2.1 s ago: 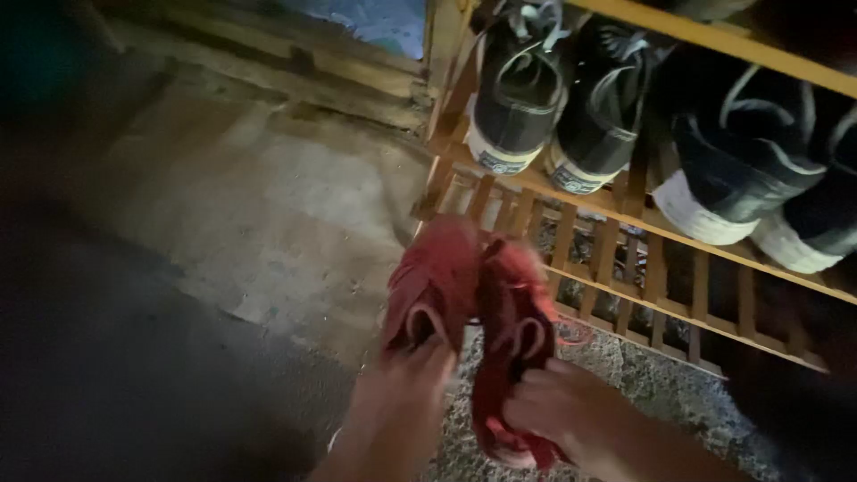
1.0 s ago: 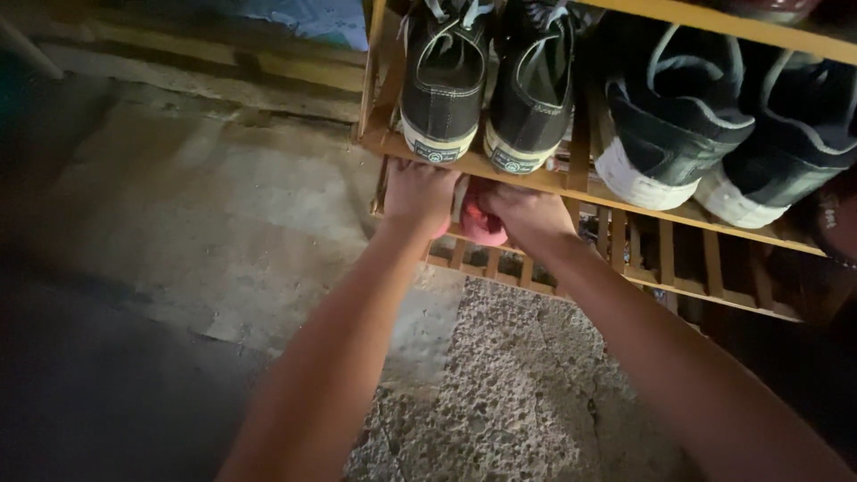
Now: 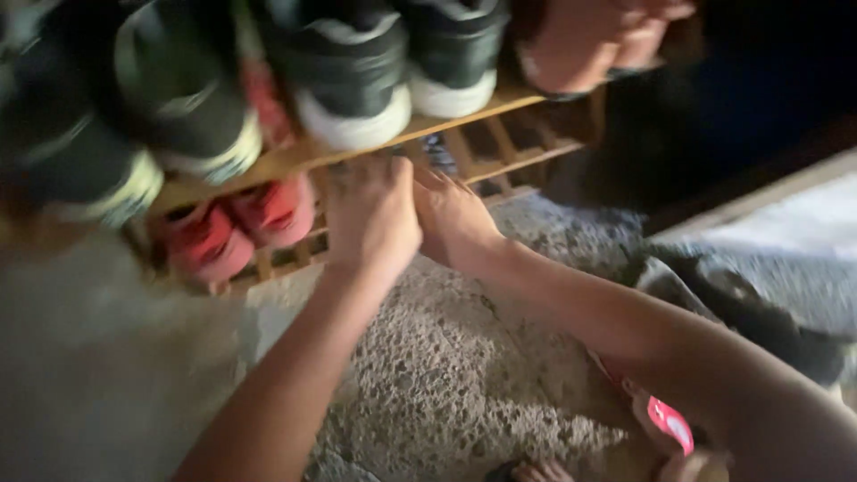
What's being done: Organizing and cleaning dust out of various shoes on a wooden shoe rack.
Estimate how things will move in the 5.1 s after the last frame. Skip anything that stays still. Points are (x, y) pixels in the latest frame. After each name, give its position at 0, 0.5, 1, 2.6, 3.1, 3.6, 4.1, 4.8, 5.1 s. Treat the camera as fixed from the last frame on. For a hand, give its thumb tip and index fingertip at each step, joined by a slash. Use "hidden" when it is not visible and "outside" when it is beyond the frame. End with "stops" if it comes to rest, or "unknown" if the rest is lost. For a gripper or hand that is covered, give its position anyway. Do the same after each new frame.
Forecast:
grey sneaker with yellow laces: (676, 295) (676, 295) (676, 295) (380, 294) (363, 316) (370, 338) (318, 357) (292, 380) (297, 391)
grey sneaker with yellow laces: (766, 328) (766, 328) (766, 328) (431, 264) (393, 292) (362, 319) stops
left hand: (397, 201)/(395, 168) (612, 271)/(634, 257) (693, 384)/(711, 346) (394, 351)/(409, 342) (416, 382)/(398, 376) (370, 356)/(350, 344) (314, 381)/(297, 368) (252, 345)/(257, 359) (256, 341)/(272, 358)
right hand: (411, 220)/(402, 199) (616, 296)/(613, 280) (693, 384)/(694, 364) (436, 338)/(426, 325) (413, 361)/(422, 346) (350, 345)/(361, 326) (330, 336)/(326, 332) (268, 347)/(279, 338) (274, 400)/(272, 379)

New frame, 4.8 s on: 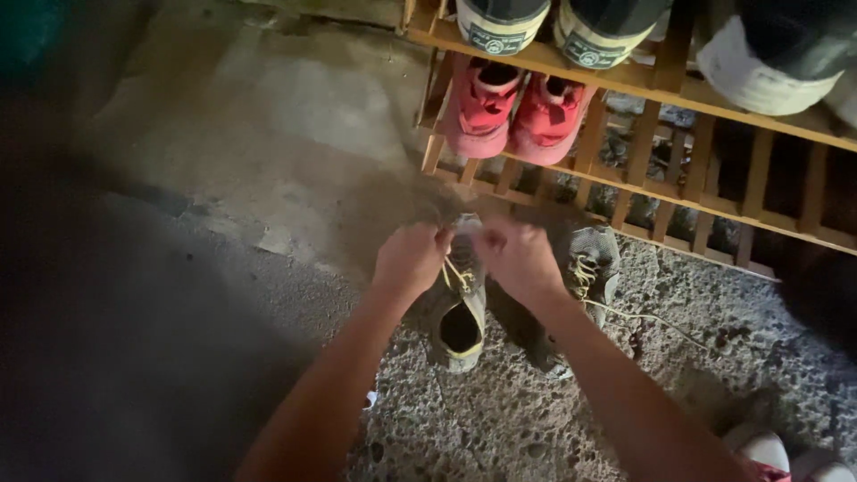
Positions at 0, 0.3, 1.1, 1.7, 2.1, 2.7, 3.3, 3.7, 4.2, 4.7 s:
left hand: (450, 238)/(440, 252) (466, 239)/(457, 262) (439, 256)/(435, 257) (413, 263)/(403, 258) (455, 309)/(450, 291) (485, 272)/(489, 263) (424, 289)/(421, 292) (436, 239)/(445, 267) (468, 277)/(470, 268) (468, 261)/(457, 258)
right hand: (468, 252)/(481, 250) (437, 296)/(440, 277) (450, 289)/(455, 279) (519, 265)/(519, 268) (485, 303)/(486, 292) (530, 290)/(537, 272) (473, 308)/(490, 301) (492, 272)/(484, 275) (477, 272)/(470, 253) (474, 265)/(471, 252)

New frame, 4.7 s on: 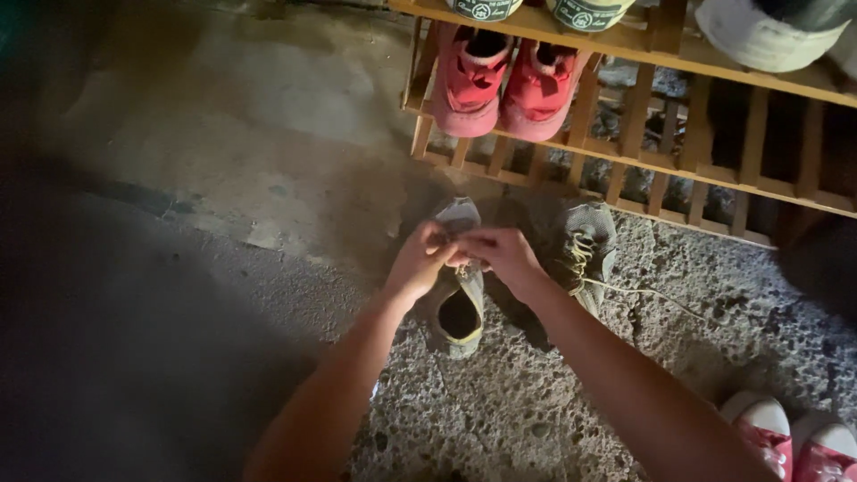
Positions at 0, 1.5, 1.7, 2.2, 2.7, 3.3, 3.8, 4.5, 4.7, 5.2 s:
grey sneaker with yellow laces: (459, 280) (501, 263) stops
grey sneaker with yellow laces: (583, 264) (583, 264) (581, 277) (582, 272) (550, 250) (556, 253) (558, 249) (553, 254) (548, 252) (539, 254)
left hand: (458, 247)/(447, 244) (445, 248)/(441, 233) (550, 273)/(546, 254) (543, 261)/(539, 261) (537, 248)/(524, 211) (524, 180)/(530, 204) (528, 217)/(505, 228) (500, 215)/(493, 220) (467, 206)/(459, 215) (511, 259)/(501, 247)
right hand: (465, 250)/(461, 237) (515, 268)/(515, 259) (593, 266)/(595, 257) (609, 271)/(602, 264) (598, 231)/(591, 222) (516, 237)/(523, 241) (555, 207)/(588, 167) (532, 228)/(534, 222) (588, 224)/(588, 238) (542, 267)/(543, 258)

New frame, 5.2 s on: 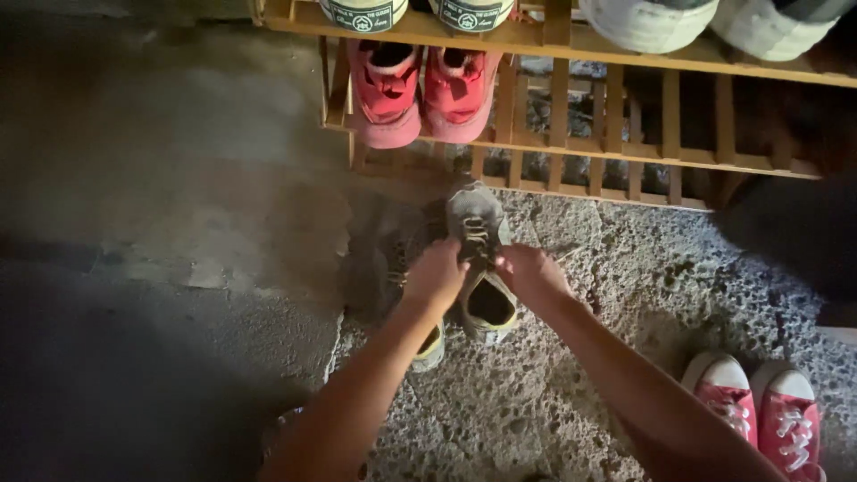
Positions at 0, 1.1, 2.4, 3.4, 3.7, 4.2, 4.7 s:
grey sneaker with yellow laces: (406, 278) (406, 278) (406, 278) (423, 292) (518, 345) (469, 439) (347, 312)
grey sneaker with yellow laces: (483, 262) (486, 270) (482, 272) (499, 261) (515, 267) (576, 306) (616, 284)
left hand: (466, 265)/(456, 253) (485, 249)/(480, 238) (472, 242)/(468, 252) (432, 324)/(426, 300) (464, 369)/(472, 349) (423, 329)/(425, 314) (358, 291)/(364, 264)
right hand: (499, 268)/(498, 259) (488, 239)/(481, 229) (486, 247)/(487, 247) (523, 333)/(504, 316) (532, 366)/(507, 354) (580, 342)/(584, 290) (612, 295)/(616, 287)

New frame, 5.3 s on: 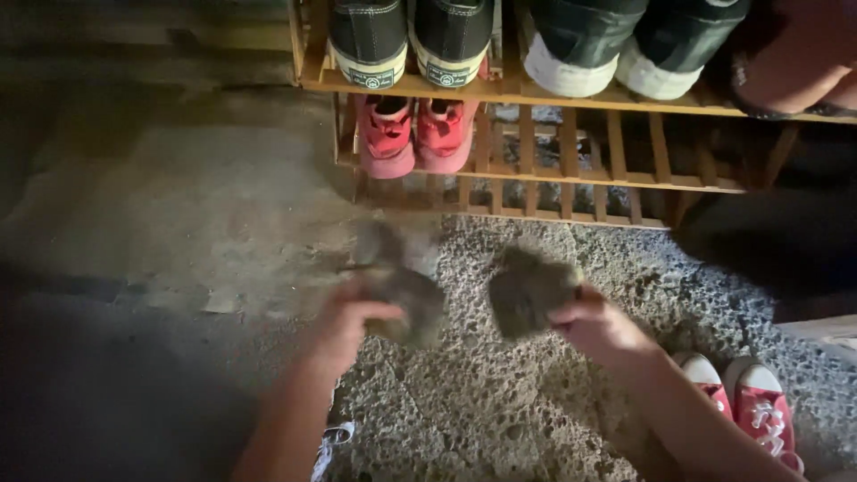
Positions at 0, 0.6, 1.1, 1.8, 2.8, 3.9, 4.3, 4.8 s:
grey sneaker with yellow laces: (398, 292) (415, 287) (417, 313) (400, 242) hidden (395, 209) stops
grey sneaker with yellow laces: (532, 295) (543, 294) (536, 317) (481, 253) hidden (449, 204) stops
red high-top canvas sneaker: (702, 382) (702, 382) (702, 382) (702, 382) (702, 382) (704, 469) (636, 402) (458, 327)
red high-top canvas sneaker: (762, 411) (762, 411) (762, 411) (762, 411) (762, 411) (754, 469) (706, 396) (505, 308)
left hand: (404, 300)/(388, 279) (399, 291)/(391, 275) (404, 316)/(401, 302) (414, 299)/(430, 273) (410, 211)/(414, 198) (700, 467)/(706, 481) (639, 390)/(624, 381) (460, 349)/(447, 305)
right hand: (557, 305)/(538, 282) (605, 300)/(595, 276) (597, 310)/(561, 282) (504, 313)/(483, 293) (448, 211)/(439, 195) outside (677, 370)/(688, 369) (509, 330)/(513, 310)

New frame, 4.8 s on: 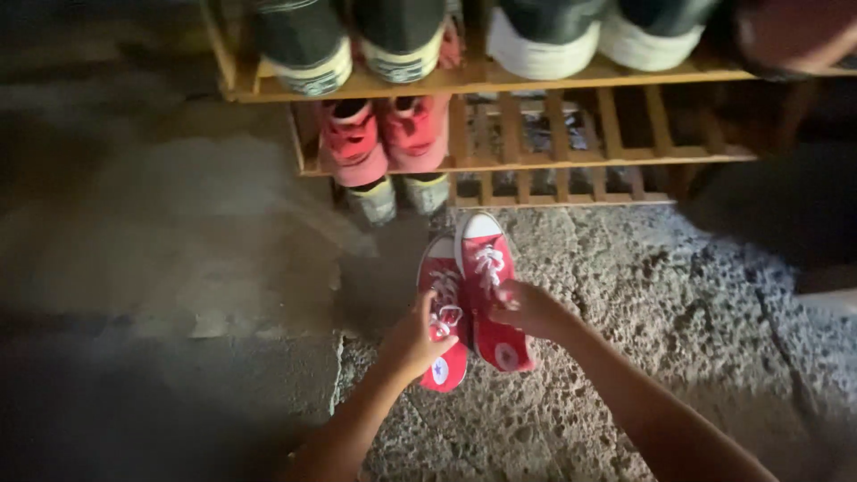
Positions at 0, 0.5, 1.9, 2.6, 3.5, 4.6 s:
red high-top canvas sneaker: (442, 315) (404, 298) (428, 325) (439, 317) (447, 317) (426, 333)
red high-top canvas sneaker: (491, 291) (537, 268) (526, 291) (503, 321) stops
crumpled patterned rag: (276, 476) (276, 476) (276, 476) (276, 476) (276, 476) (312, 465)
left hand: (446, 338)/(429, 293) (387, 312)/(385, 300) (429, 305)/(428, 299) (416, 322)/(420, 311) (450, 375)/(449, 350) (311, 441)/(311, 417)
right hand: (498, 313)/(500, 292) (526, 293)/(536, 279) (561, 298)/(549, 293) (505, 309)/(515, 312) (454, 354)/(469, 352) (452, 335)/(448, 327)

